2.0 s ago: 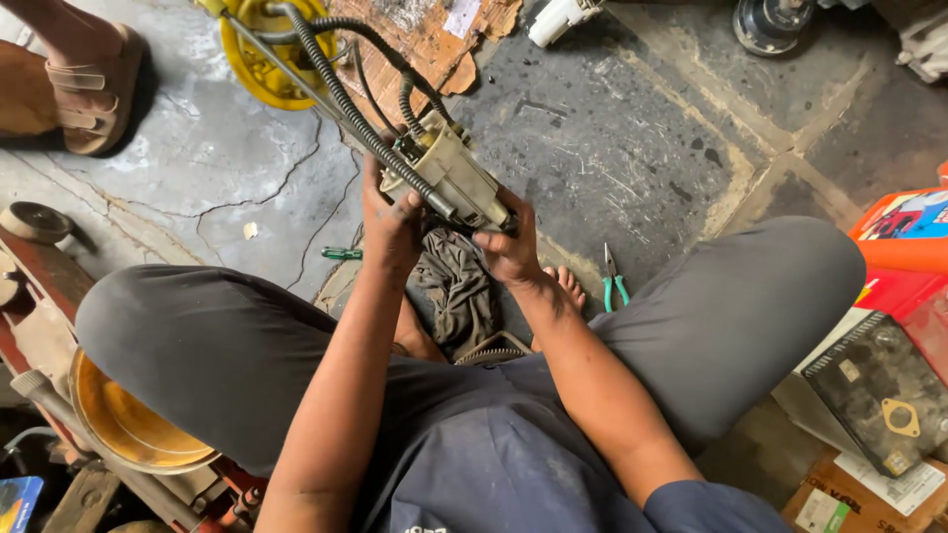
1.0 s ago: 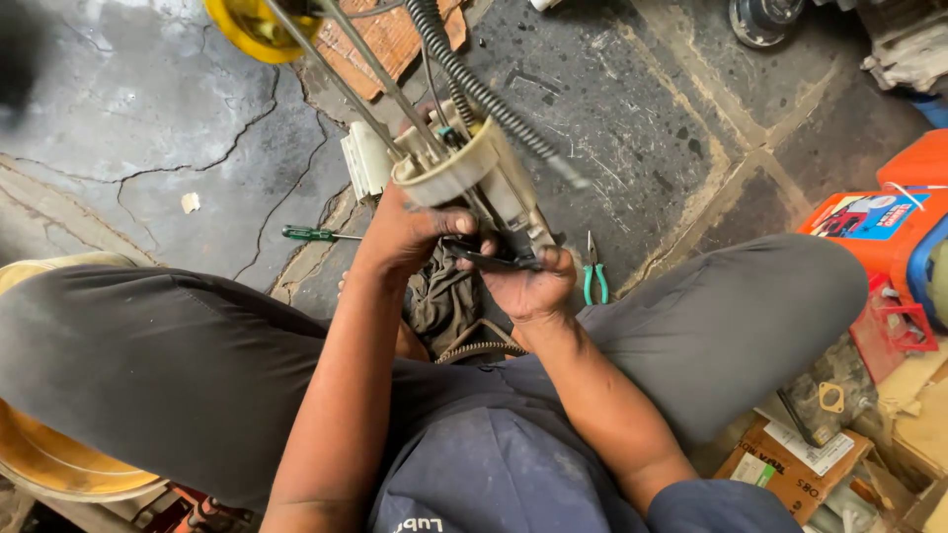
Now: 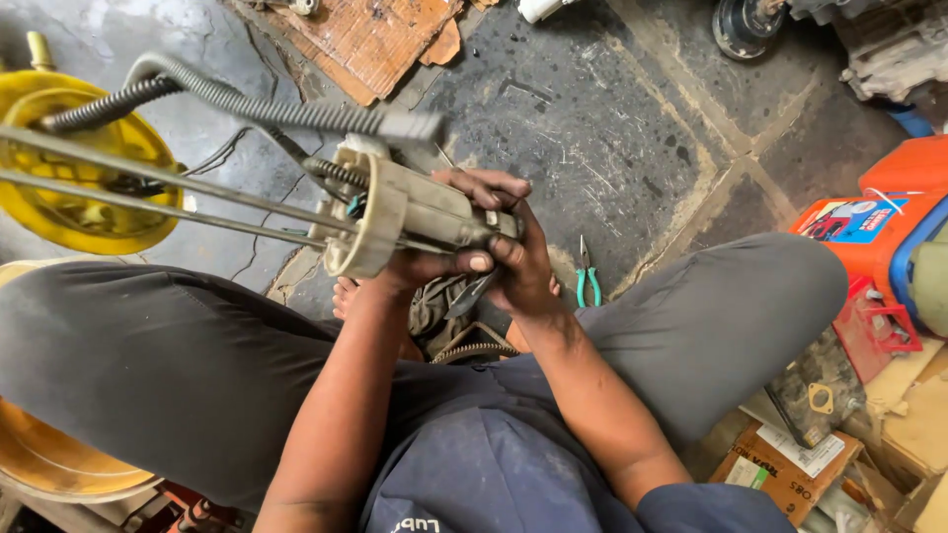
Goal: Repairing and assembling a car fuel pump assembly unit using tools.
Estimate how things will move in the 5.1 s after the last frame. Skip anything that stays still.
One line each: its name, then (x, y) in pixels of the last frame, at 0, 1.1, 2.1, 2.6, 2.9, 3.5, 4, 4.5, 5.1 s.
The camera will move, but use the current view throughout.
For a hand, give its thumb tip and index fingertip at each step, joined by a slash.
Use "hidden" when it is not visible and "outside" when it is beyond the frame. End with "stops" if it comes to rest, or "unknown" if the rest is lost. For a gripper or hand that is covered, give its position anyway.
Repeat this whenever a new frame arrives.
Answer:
fuel pump assembly with yellow flange: (378, 207) (353, 180) (349, 159) (492, 131) (500, 136) (547, 201) (511, 216) (494, 234) (491, 252)
left hand: (495, 272)/(492, 208) (476, 231)/(455, 196) (461, 196)/(437, 169) (493, 269)/(472, 146) (491, 261)/(451, 108) (540, 295)/(513, 151) (492, 271)/(496, 156) (490, 295)/(510, 176) (503, 293)/(536, 211)
right hand: (497, 244)/(474, 188) (479, 261)/(470, 218) (431, 252)/(494, 161) (484, 227)/(497, 177) (486, 231)/(491, 184) (553, 192)/(504, 175) (538, 196)/(495, 171) (549, 207)/(520, 180) (474, 218)/(458, 180)

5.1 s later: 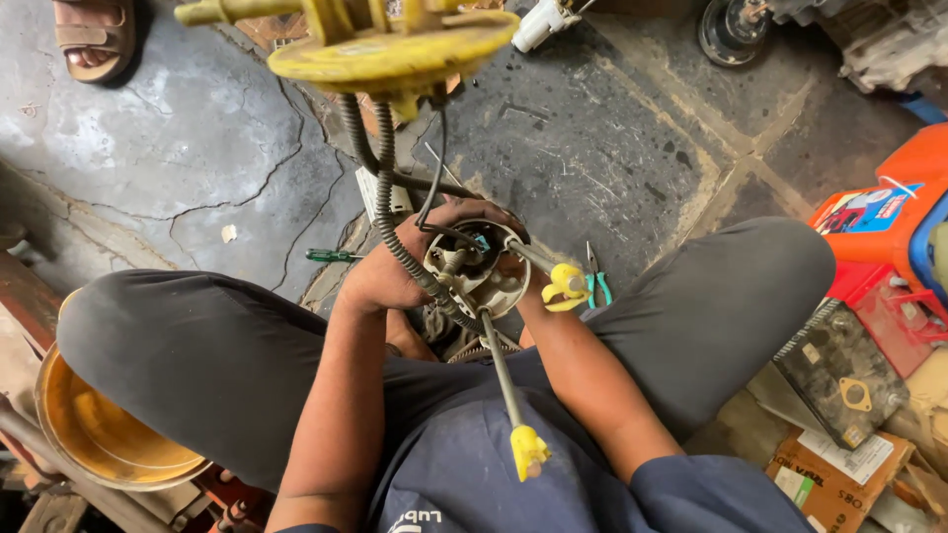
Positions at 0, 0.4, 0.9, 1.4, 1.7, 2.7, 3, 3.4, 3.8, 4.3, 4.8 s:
fuel pump assembly with yellow flange: (477, 264) (474, 271) (460, 267) (452, 259) (454, 251) (432, 259) (435, 244) (439, 234) (432, 231) stops
left hand: (478, 297)/(503, 217) (465, 292)/(501, 225) (459, 286)/(486, 216) (404, 309)/(396, 211) (386, 324)/(382, 229) (393, 273)/(384, 221) (411, 249)/(388, 239) (389, 260)/(397, 209) (388, 232)/(406, 188) (401, 246)/(398, 181) (392, 221)/(378, 181)
right hand: (465, 235)/(450, 202) (460, 242)/(450, 206) (467, 251)/(453, 202) (471, 269)/(477, 199) (480, 257)/(489, 197) (429, 278)/(424, 213) (426, 266)/(424, 209) (423, 265)/(419, 209) (444, 287)/(443, 193) (406, 268)/(418, 204) (408, 269)/(432, 203)

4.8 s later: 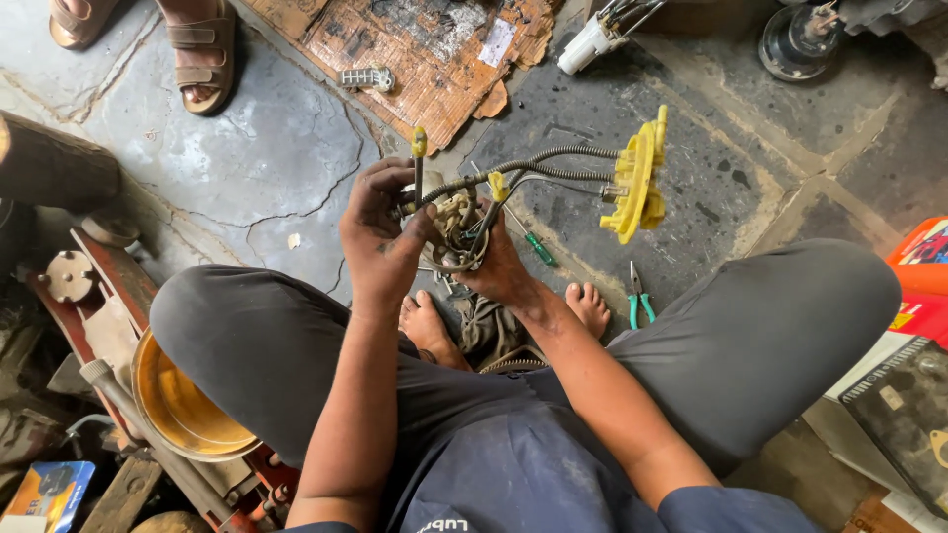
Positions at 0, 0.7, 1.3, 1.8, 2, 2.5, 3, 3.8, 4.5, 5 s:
fuel pump assembly with yellow flange: (453, 227) (454, 228) (460, 210) (456, 211) (457, 209) (438, 237) (466, 219) (472, 202) (459, 188) (464, 176)
left hand: (419, 214)/(406, 176) (421, 160)/(420, 121) (420, 205)/(418, 181) (434, 222)/(417, 203) (436, 253)/(426, 201) (404, 279)/(404, 189) (477, 265)/(469, 201) (483, 227)/(484, 172) (463, 223)/(452, 178) (457, 212)/(441, 204)
right hand: (440, 264)/(464, 203) (453, 253)/(471, 190) (454, 239)/(481, 174) (441, 242)/(473, 176) (446, 237)/(475, 175) (429, 263)/(455, 193) (457, 256)/(468, 180) (474, 98)/(486, 39) (452, 117)/(442, 116) (459, 91)/(452, 98)

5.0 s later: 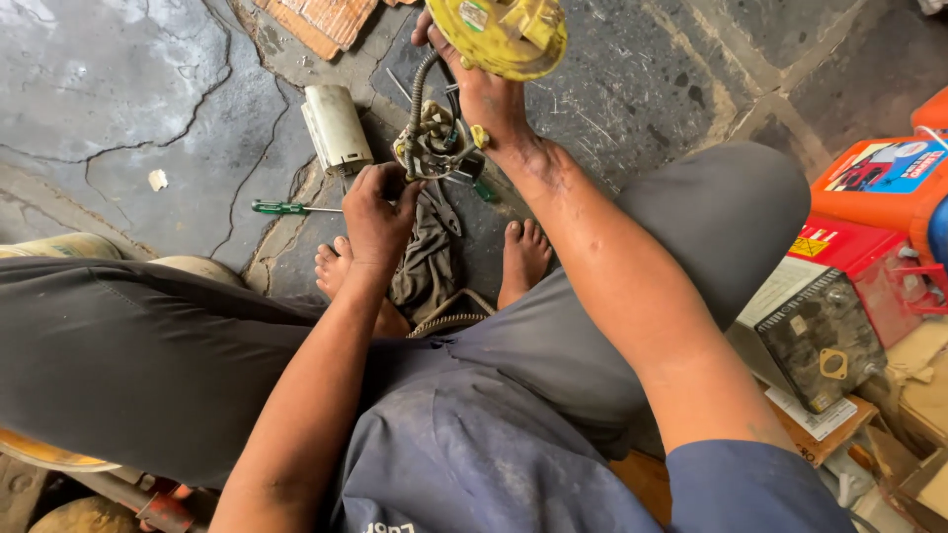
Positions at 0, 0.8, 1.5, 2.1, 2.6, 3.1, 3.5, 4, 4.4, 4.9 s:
fuel pump assembly with yellow flange: (434, 144) (431, 127) (456, 129) (458, 133) (465, 138) (463, 141) (463, 144) (460, 141) (462, 141) (463, 151)
left hand: (421, 182)/(400, 172) (422, 170)/(403, 159) (453, 176)/(443, 150) (465, 175)/(441, 155) (472, 173)/(437, 121) (466, 177)/(435, 113) (475, 180)/(439, 107) (471, 173)/(439, 108) (472, 180)/(439, 102) (467, 189)/(442, 118)
right hand: (431, 27)/(418, 36) (450, 13)/(435, 11) outside (454, 29)/(436, 33) (467, 31)/(452, 23) (465, 87)/(456, 66) (452, 105)/(451, 78) (454, 100)/(456, 80) (464, 98)/(459, 53) (478, 125)/(449, 70)

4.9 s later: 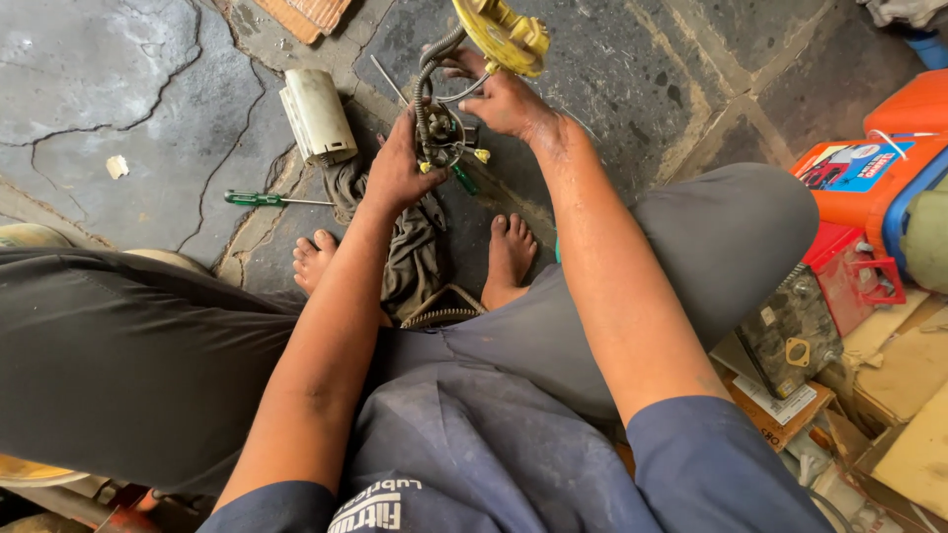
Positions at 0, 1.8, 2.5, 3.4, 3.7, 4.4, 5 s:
fuel pump assembly with yellow flange: (441, 133) (437, 145) (406, 101) (397, 128) (408, 140) (364, 136) (366, 138)
left hand: (444, 172)/(422, 99) (422, 154)/(406, 111) (414, 139)/(389, 105) (405, 154)/(395, 126) (395, 133)/(386, 122) (352, 125)/(349, 121) (359, 135)/(351, 127)

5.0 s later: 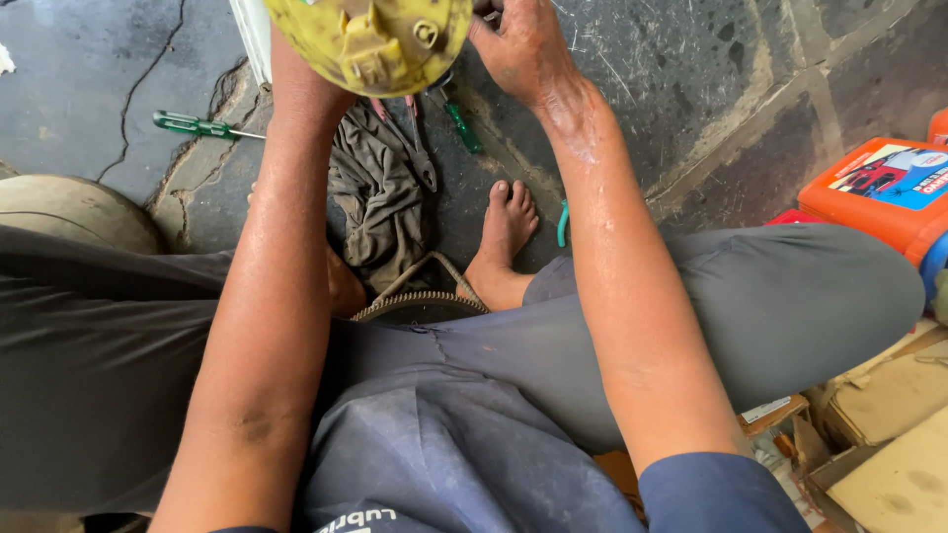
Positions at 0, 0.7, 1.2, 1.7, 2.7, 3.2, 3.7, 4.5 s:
fuel pump assembly with yellow flange: (378, 37) (339, 34) (357, 27) (358, 19) (389, 8) (442, 1) outside (413, 5)
left hand: (368, 29)/(360, 16) (338, 30)/(332, 9) (331, 18)/(349, 2) (365, 13)/outside outside unknown

